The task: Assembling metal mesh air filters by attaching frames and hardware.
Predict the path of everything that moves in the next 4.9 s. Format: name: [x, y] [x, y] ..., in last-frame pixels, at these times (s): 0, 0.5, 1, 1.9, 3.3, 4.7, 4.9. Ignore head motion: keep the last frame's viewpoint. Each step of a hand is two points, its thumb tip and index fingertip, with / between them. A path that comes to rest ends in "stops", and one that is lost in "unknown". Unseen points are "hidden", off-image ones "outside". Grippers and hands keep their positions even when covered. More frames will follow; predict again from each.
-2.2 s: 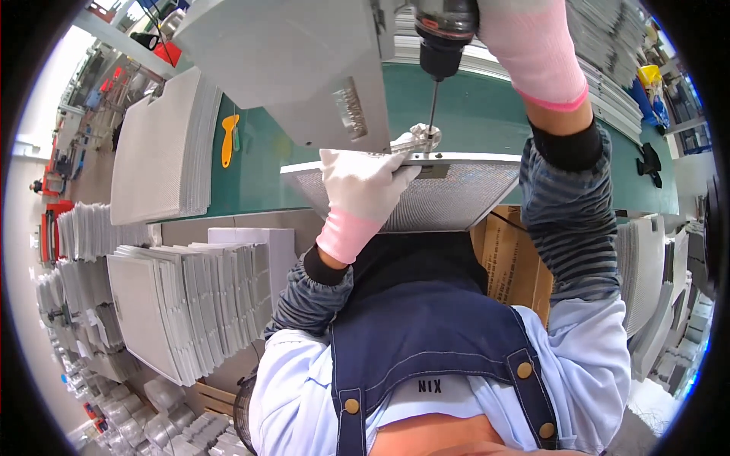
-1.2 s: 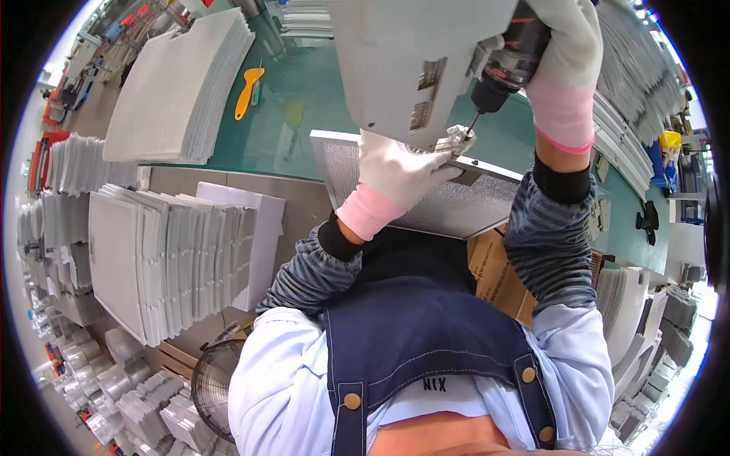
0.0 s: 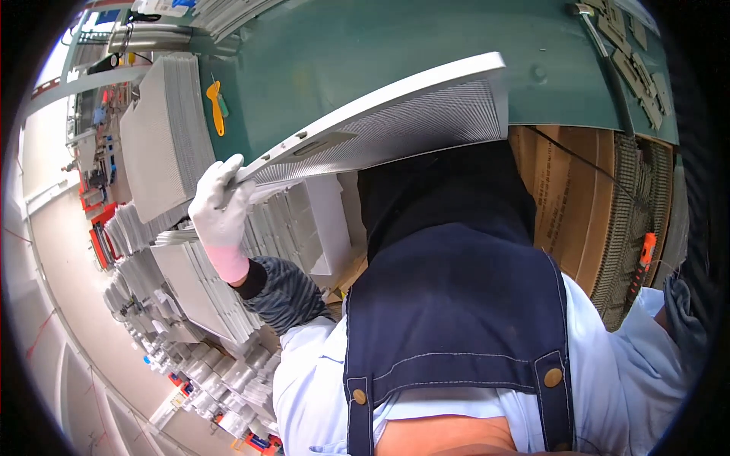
framed metal mesh filter: [382, 131] [316, 41] [383, 98] [402, 97] [401, 100] [404, 81] [409, 79]
small mallet with black handle: [605, 55] [605, 55] [605, 55] hidden [590, 17] [570, 15] [570, 15]
left hand: [252, 181]/[237, 156] [87, 237]/[78, 216] [303, 202]/[301, 200] [222, 106]/[222, 109] [295, 59]/[289, 59] [285, 102]/[287, 79] [285, 107]/[286, 85]
right hand: outside outside [553, 45]/[557, 22] [576, 16]/[581, 5] [583, 19]/[584, 10] [532, 101]/[497, 79] [527, 130]/[508, 113]

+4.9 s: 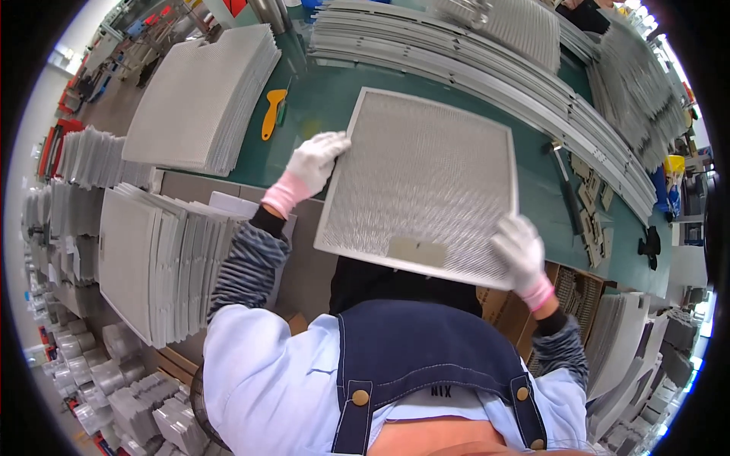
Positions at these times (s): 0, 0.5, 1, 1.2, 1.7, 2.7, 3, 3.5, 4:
framed metal mesh filter: [422, 185] [451, 108] [458, 109] [458, 105] [456, 125] [134, 256] [126, 258] [135, 264] [111, 283]
left hand: [333, 154]/[347, 138] [350, 108]/[346, 99] [355, 111]/[352, 104] [357, 116]/[354, 108] [369, 139]/[372, 126] [134, 320]/[134, 323] [136, 317]/[133, 324] [151, 332]/[144, 336] [133, 364]/[118, 360]
right hand: [504, 251]/[499, 235] [531, 167]/[529, 158] [509, 171]/[508, 163] [514, 175]/[514, 162] [518, 194]/[520, 185] [258, 219]/[243, 201] [172, 225]/[148, 181] [186, 237]/[172, 193] [176, 205]/[173, 188]

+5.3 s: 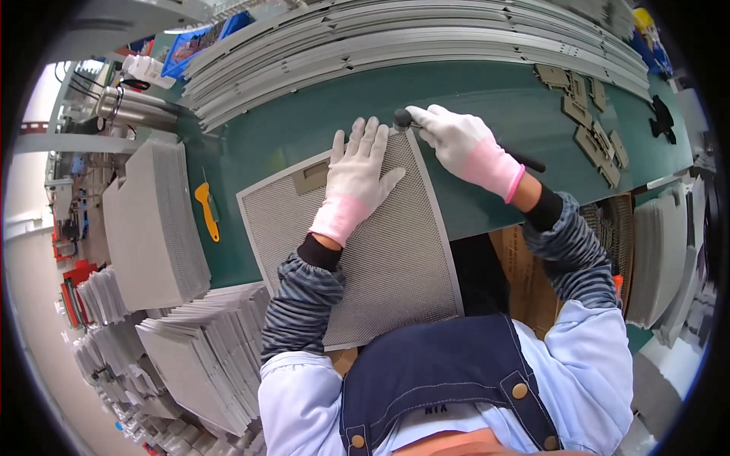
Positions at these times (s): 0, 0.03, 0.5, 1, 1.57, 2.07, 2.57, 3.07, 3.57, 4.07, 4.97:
framed metal mesh filter: [359, 245] [359, 246] [358, 245] [252, 262] [369, 165] [141, 301] [186, 366] [177, 375] stops
small mallet with black handle: [465, 139] [466, 139] [489, 133] [493, 115] [497, 95] [479, 95] [483, 92] [553, 103] [541, 103] stops
notched metal mesh sheet: [139, 234] [139, 234] [139, 234] [139, 234] [139, 234] [139, 234] [139, 234] [139, 234] [132, 227] [90, 329] [337, 195]
left hand: [398, 170]/[378, 126] [400, 169]/[380, 125] [342, 189]/[320, 154] [186, 334]/[172, 312] [170, 322]/[151, 287] [132, 416]/[121, 406] [220, 423]/[223, 421] [132, 167]/[118, 157] [145, 156]/[131, 147] unknown
right hand: [426, 132]/[414, 112] [426, 132]/[413, 110] [449, 119]/[440, 100] [431, 136]/[404, 120] [454, 162]/[454, 155] [477, 109]/[461, 76] [484, 93]/[474, 74] [558, 111]/[557, 97] outside outside outside

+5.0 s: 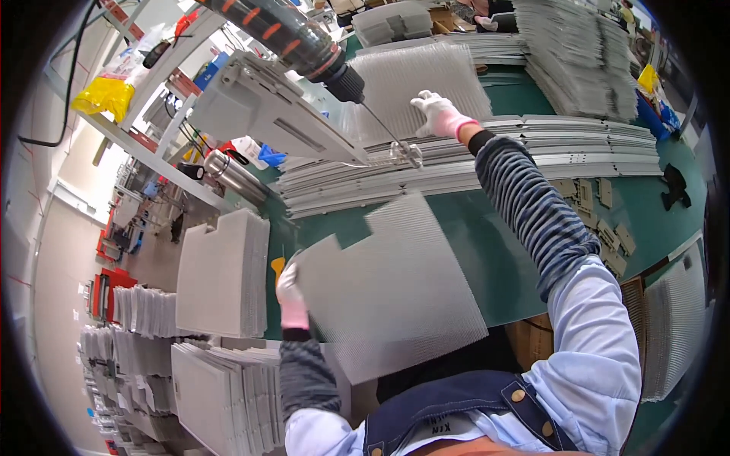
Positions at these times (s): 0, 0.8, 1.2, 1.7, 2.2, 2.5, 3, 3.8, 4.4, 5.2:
notched metal mesh sheet: [388, 291] [422, 290] [421, 294] [420, 292] [431, 286] [428, 297] hidden hidden hidden hidden
ribbed notched metal mesh sheet: [416, 89] [418, 90] [414, 84] [381, 24] [446, 287] [415, 308] [435, 297] [425, 289] [425, 289] [431, 290]
left hand: [293, 264]/[303, 253] [340, 238]/[345, 225] [343, 238]/[346, 223] [339, 237]/[343, 224] [334, 222]/[353, 213] [330, 227]/[356, 220] [358, 241]/[365, 226] [337, 232]/[342, 220] [335, 233]/[340, 223] [333, 237]/[341, 226]
right hand: [420, 131]/[415, 101] [428, 140]/[418, 116] [423, 112]/[410, 103] [436, 17]/outside [526, 254]/[517, 234] [494, 271]/[485, 254] [486, 268]/[481, 258] [667, 334]/[687, 307] [675, 295]/[691, 247] unknown

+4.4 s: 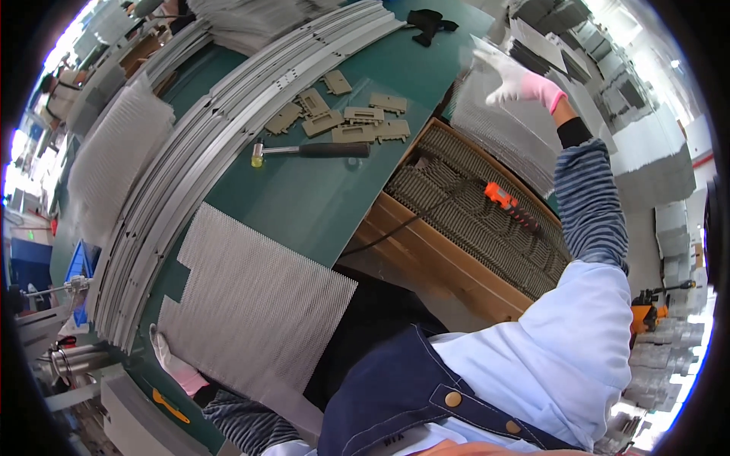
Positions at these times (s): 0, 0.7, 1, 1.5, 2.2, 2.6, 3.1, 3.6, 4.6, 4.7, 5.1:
ribbed notched metal mesh sheet: [253, 308] [255, 303] [262, 293] [259, 304] hidden hidden hidden hidden hidden hidden hidden
shiny notched metal mesh sheet: [508, 103] [593, 104] [334, 132] [394, 41] [262, 316] [253, 316] [244, 296] [234, 311] [239, 310] [231, 313] [214, 337]
left hand: [156, 337]/[153, 324] [158, 341]/[155, 325] [151, 323]/[158, 303] [164, 317]/[162, 307] [148, 335]/[163, 310] [159, 330]/[163, 314] [154, 319]/[148, 308] [157, 318]/[150, 310] [151, 341]/[143, 331] [148, 348]/[141, 337] [138, 363]/[132, 354]
right hand: [488, 101]/[474, 52] [596, 58]/[599, 50] [467, 72]/[458, 50] outside [279, 221]/[267, 216] [273, 232]/[261, 227] [297, 160]/[276, 205] [282, 354]/[282, 350] [283, 258]/[263, 211] [278, 251]/[266, 211] [270, 299]/[260, 283]

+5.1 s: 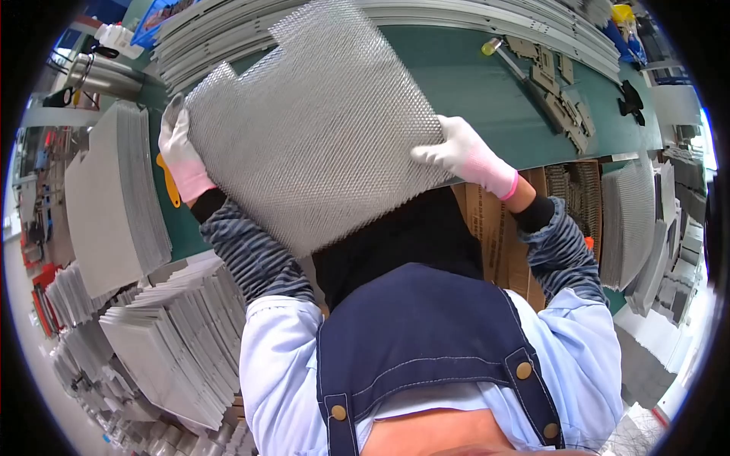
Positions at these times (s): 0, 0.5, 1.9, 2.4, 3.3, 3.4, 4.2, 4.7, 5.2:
shiny notched metal mesh sheet: [314, 137] [375, 219] [393, 191] [386, 207] [379, 208] [379, 205] [373, 216] [376, 214] [369, 211]
gray plastic latch plate: hidden hidden [557, 70] [367, 91] [360, 110] [362, 113] [357, 128] [356, 131] [352, 126]
left hand: [178, 109]/[177, 97] [231, 175]/[225, 151] [374, 139]/[370, 98] [380, 148]/[397, 110] [376, 148]/[393, 124] [364, 146]/[377, 120] [330, 130]/[333, 119] [333, 132]/[337, 120] [316, 126]/[324, 112]
right hand: [409, 152]/[403, 131] [473, 272]/[461, 257] [552, 64]/[551, 62] [379, 92]/[369, 79] [370, 99]/[351, 93] [373, 105]/[356, 103] [379, 149]/[362, 123] [380, 151]/[381, 140] [387, 128]/[375, 101]

